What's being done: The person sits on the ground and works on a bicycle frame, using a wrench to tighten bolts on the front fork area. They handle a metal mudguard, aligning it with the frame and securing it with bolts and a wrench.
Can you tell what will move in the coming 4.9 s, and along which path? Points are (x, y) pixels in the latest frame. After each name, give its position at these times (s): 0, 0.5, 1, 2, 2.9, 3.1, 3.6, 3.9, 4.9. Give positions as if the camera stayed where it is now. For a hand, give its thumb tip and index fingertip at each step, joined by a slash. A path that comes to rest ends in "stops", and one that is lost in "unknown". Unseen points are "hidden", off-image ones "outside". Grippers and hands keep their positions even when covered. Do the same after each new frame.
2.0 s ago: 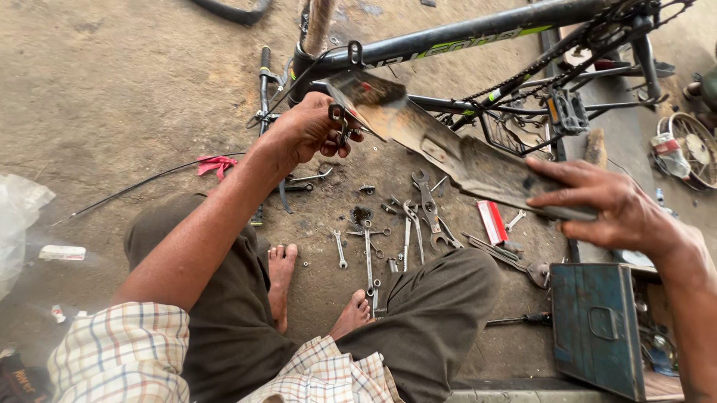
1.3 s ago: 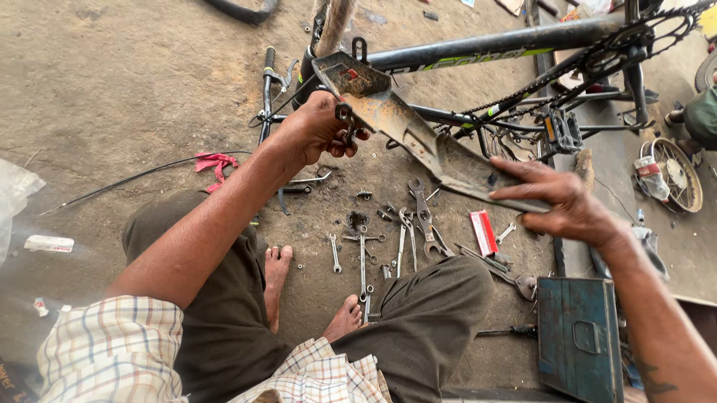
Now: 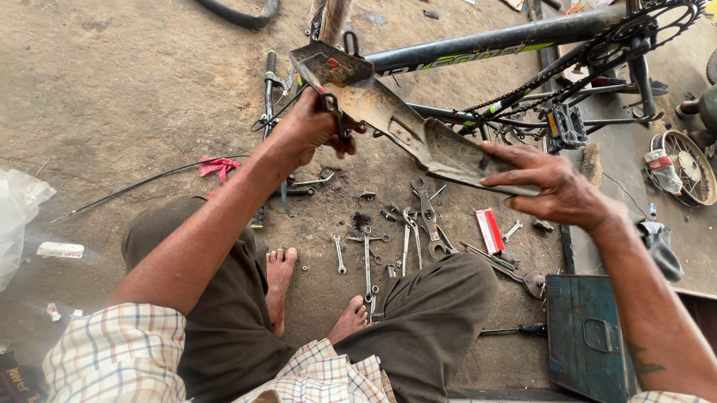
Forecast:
dirty black mudguard with brackets: (410, 132) (403, 138) (401, 146) (405, 139) (402, 150) (401, 152) (390, 143) (381, 123) (383, 127)
left hand: (344, 116)/(335, 97) (344, 118)/(335, 102) (341, 125)/(335, 112) (350, 95)/(353, 117) (347, 91)/(355, 113) (352, 97)/(357, 116) (321, 69)/(339, 92) (313, 62)/(332, 75) (335, 70)/(352, 93)
right hand: (513, 207)/(484, 185) (491, 219)/(468, 192) (493, 223)/(468, 199) (480, 237)/(459, 185) (378, 168)/(398, 105) (376, 172)/(402, 110) (373, 166)/(386, 119) (380, 146)/(384, 96) (373, 149)/(382, 91)

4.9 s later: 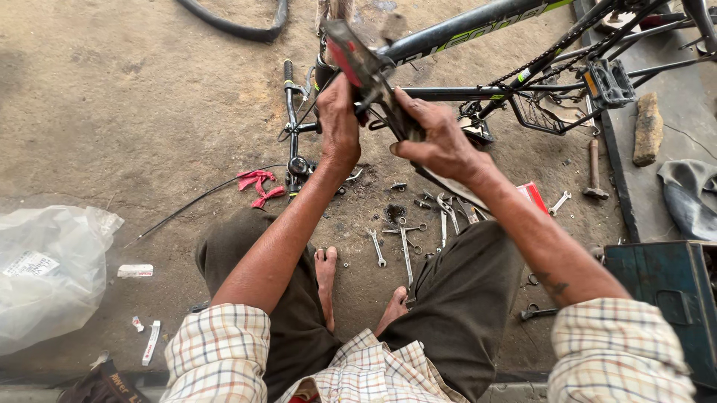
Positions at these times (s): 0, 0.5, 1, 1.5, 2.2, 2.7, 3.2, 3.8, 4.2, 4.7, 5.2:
dirty black mudguard with brackets: (401, 121) (384, 111) (383, 108) (409, 119) (393, 127) (206, 20) (147, 60) (300, 29) (349, 19) (347, 28) (348, 25)
left hand: (346, 73)/(366, 92) (335, 70)/(362, 80) (352, 98)/(368, 100) (383, 125)/(392, 122) (355, 115)/(362, 117) (133, 59)/(145, 52) (41, 97)/(61, 92) (234, 39)/(246, 39) (302, 34)/(306, 33) (304, 33)/(307, 33) (296, 31)/(297, 23)
right hand: (394, 145)/(395, 85) (386, 124)/(375, 77) (395, 146)/(405, 91) (374, 150)/(431, 72) (398, 173)/(401, 88) (426, 24)/outside outside outside outside outside outside

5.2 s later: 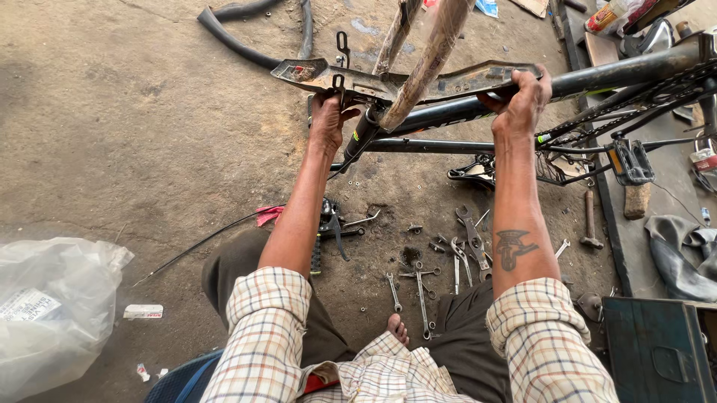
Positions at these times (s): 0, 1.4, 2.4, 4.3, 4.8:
dirty black mudguard with brackets: (401, 87) (406, 63) (401, 87) hidden hidden
left hand: (349, 87)/(349, 79) (332, 79)/(338, 77) (341, 79)/(349, 79) unknown
right hand: (519, 71)/(546, 57) (549, 33)/(561, 6) (529, 72)/(542, 57) (557, 273)/(558, 261) (468, 244)/(470, 232)

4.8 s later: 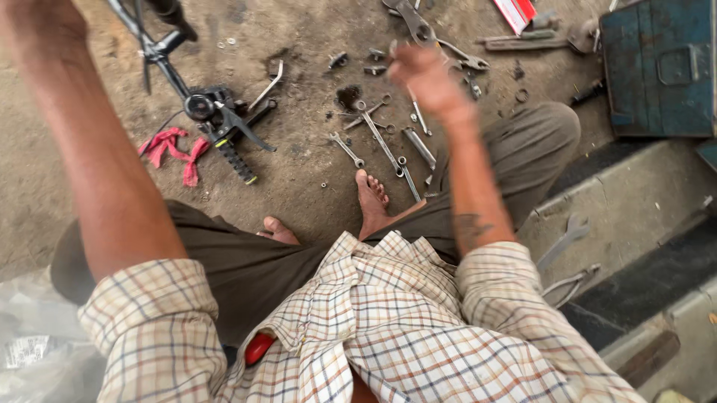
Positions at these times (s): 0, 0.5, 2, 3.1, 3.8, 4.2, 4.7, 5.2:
small steel wrench: hidden (430, 85) (488, 2) hidden (95, 38) (37, 9) (18, 5) hidden
right hand: (385, 66)/(385, 43) (433, 105)/(431, 101) (475, 18)/outside outside (96, 42)/(88, 28) outside outside outside

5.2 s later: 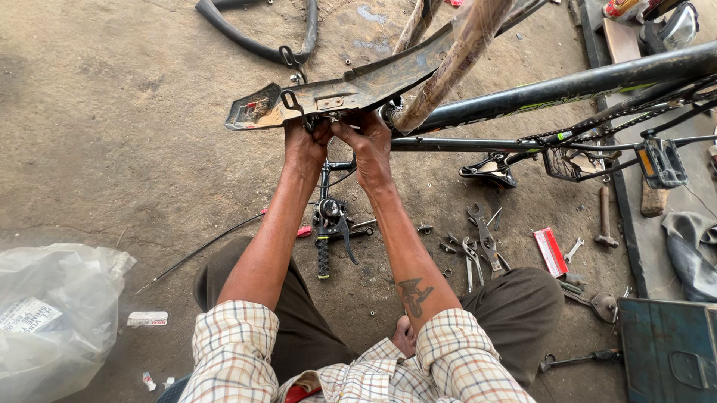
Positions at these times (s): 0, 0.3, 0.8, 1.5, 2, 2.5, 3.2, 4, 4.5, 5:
dirty black mudguard with brackets: (379, 78) (365, 83) (389, 71) (419, 78) (419, 78) (417, 79) (411, 84) (416, 85) (448, 84) (442, 79)
left hand: (301, 96)/(310, 106) (304, 103)/(315, 108) (328, 83)/(333, 93) (353, 82)/(360, 83) (355, 90)/(366, 87) (357, 93)/(367, 87) (363, 78)/(363, 75) (361, 88)/(361, 84) (366, 80)/(367, 74) (373, 103)/(373, 102)
right hand: (333, 127)/(341, 110) (501, 127)/(492, 121) (528, 16)/(503, 6) (567, 33)/(545, 21) (566, 41)/(546, 18) (567, 45)/(542, 21) (544, 79)/(518, 53) (555, 70)/(542, 43) (572, 66)/(554, 38) (574, 52)/(557, 40)

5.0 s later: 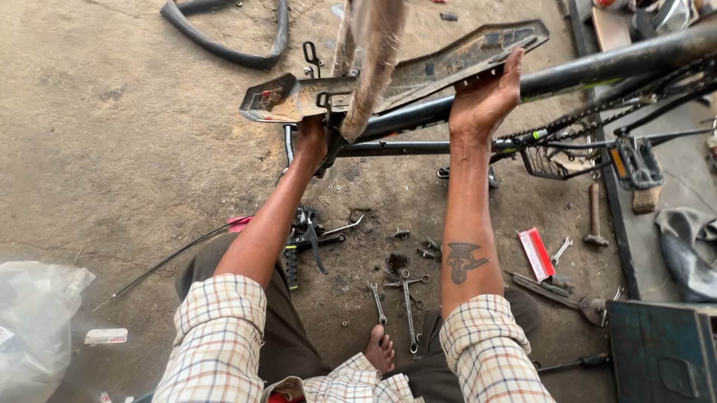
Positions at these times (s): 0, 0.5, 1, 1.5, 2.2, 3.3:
left hand: (331, 108)/(333, 106) (301, 76)/(318, 75) (296, 78)/(317, 76) (295, 77)/(322, 69) (289, 78)/(323, 67) (298, 82)/(318, 71)
right hand: (527, 48)/(514, 36) (518, 89)/(485, 68) (425, 93)/(422, 94) (422, 83)/(416, 97) (354, 115)/(332, 102) (339, 114)/(316, 98)

